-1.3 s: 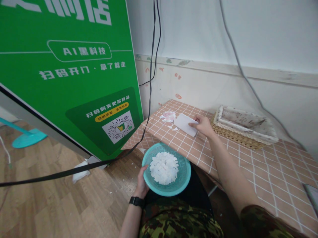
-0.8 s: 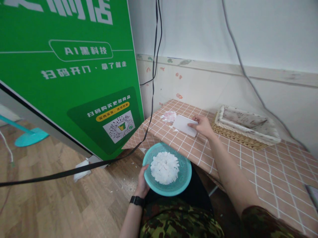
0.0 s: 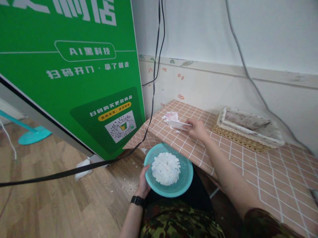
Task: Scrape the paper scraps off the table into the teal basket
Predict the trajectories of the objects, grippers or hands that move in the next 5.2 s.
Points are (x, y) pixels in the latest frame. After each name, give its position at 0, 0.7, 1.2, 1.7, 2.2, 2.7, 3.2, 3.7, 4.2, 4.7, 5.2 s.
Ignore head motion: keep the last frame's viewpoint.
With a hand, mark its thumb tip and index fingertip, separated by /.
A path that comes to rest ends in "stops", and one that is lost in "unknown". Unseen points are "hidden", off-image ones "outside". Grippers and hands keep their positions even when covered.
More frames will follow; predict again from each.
white scraper card: (179, 125) (181, 128) (175, 128) (179, 131) (175, 130) (176, 139) (185, 125) (159, 125) (168, 127) (185, 125) (191, 124)
left hand: (150, 165)/(155, 164) (151, 165)/(154, 163) (148, 163)/(151, 161) (148, 161)/(152, 159) (146, 158)/(150, 157) (147, 159)/(152, 157) (147, 159)/(152, 158) (153, 164)/(156, 164) stops
right hand: (186, 126)/(187, 127) (190, 131)/(186, 129) (184, 132)/(179, 129) (189, 135)/(185, 132) (183, 132)/(180, 131) (186, 145)/(181, 140) (193, 128)/(191, 125) (164, 133)/(163, 131) (169, 136)/(168, 135) (189, 134)/(189, 133) (196, 123)/(194, 123)

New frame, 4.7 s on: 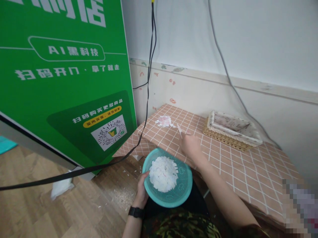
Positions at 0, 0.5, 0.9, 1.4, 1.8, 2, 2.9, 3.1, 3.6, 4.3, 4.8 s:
white scraper card: (179, 130) (185, 128) (183, 126) (181, 122) (183, 122) (182, 124) (185, 124) (184, 126) (183, 126) (182, 127) (179, 129)
right hand: (184, 138)/(183, 137) (189, 128)/(187, 127) (187, 126)/(185, 126) (185, 120)/(183, 118) (188, 120)/(185, 120) (188, 122)/(185, 122) (189, 122)/(187, 121) (189, 123)/(186, 123) (187, 124)/(184, 124) (185, 124)/(183, 125) (184, 128)/(181, 128)

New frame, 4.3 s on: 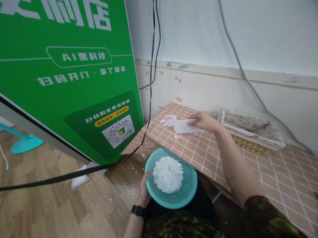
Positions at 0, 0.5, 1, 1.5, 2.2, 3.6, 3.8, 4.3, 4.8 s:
white scraper card: (187, 126) (184, 129) (176, 145) (188, 121) (188, 120) (190, 123) (190, 123) (191, 125) (188, 125)
left hand: (152, 172)/(156, 170) (150, 171)/(154, 171) (149, 168)/(154, 166) (149, 170)/(153, 168) (152, 170)/(156, 170) (156, 167)/(160, 165) stops
right hand: (190, 124)/(188, 124) (189, 128)/(186, 127) (184, 150)/(178, 146) (194, 120)/(192, 119) (193, 119)/(190, 119) (196, 121)/(193, 123) (195, 121)/(193, 122) (197, 122)/(194, 123) (193, 123)/(191, 124)

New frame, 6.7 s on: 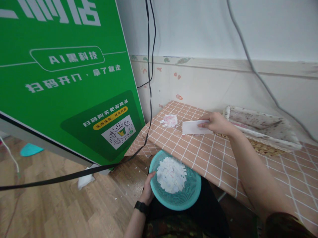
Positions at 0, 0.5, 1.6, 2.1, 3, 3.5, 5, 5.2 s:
teal plastic basket: (174, 180) (175, 180) (174, 180) (174, 181) (173, 179) (173, 179) (180, 192) (181, 192)
white scraper card: (196, 128) (195, 125) (198, 125) (197, 126) (205, 134) (199, 150) (186, 132) (202, 129)
right hand: (201, 125)/(199, 126) (200, 123)/(199, 124) (204, 124)/(202, 125) (203, 124)/(201, 125) (213, 135)/(210, 134) (210, 154)/(202, 150) (191, 140)/(188, 133) (206, 130)/(204, 126)

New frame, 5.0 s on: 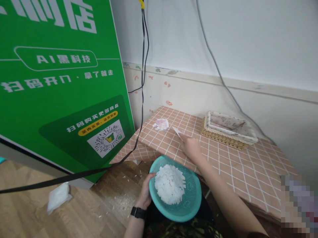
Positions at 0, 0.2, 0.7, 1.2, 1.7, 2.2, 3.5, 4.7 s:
white scraper card: (177, 133) (191, 130) (190, 130) (176, 119) (175, 119) (175, 121) (179, 121) (182, 124)
right hand: (183, 139)/(179, 134) (194, 130)/(192, 128) (194, 132)/(192, 130) (181, 118)/(180, 117) (180, 119)/(178, 119) (181, 121)/(178, 121) (184, 120)/(183, 120) (186, 122)/(185, 123)

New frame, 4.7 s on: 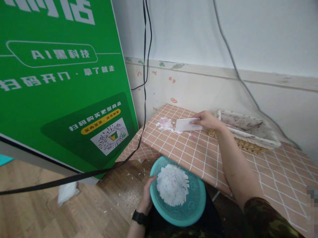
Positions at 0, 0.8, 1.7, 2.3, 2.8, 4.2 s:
white scraper card: (188, 124) (187, 122) (193, 123) (195, 124) (192, 124) outside
right hand: (192, 122)/(191, 123) (192, 120)/(190, 120) (195, 121)/(194, 120) (197, 121)/(197, 122) (194, 121)/(194, 122) outside

